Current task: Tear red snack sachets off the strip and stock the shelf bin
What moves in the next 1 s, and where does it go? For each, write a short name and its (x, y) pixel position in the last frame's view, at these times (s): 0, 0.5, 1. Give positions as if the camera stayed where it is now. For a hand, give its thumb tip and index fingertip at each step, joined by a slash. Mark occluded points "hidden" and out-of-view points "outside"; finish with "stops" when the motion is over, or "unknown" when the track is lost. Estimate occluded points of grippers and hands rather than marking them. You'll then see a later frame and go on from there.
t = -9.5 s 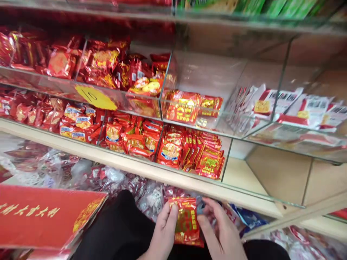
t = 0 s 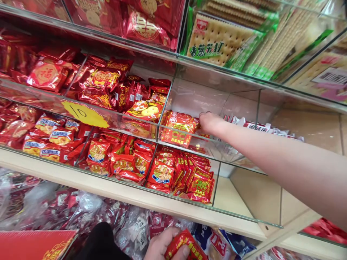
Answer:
folded strip of red snack sachets: hidden (189, 242) (199, 249)
right hand: (197, 135)/(200, 122) (198, 126)/(207, 114) (215, 235)/(206, 231)

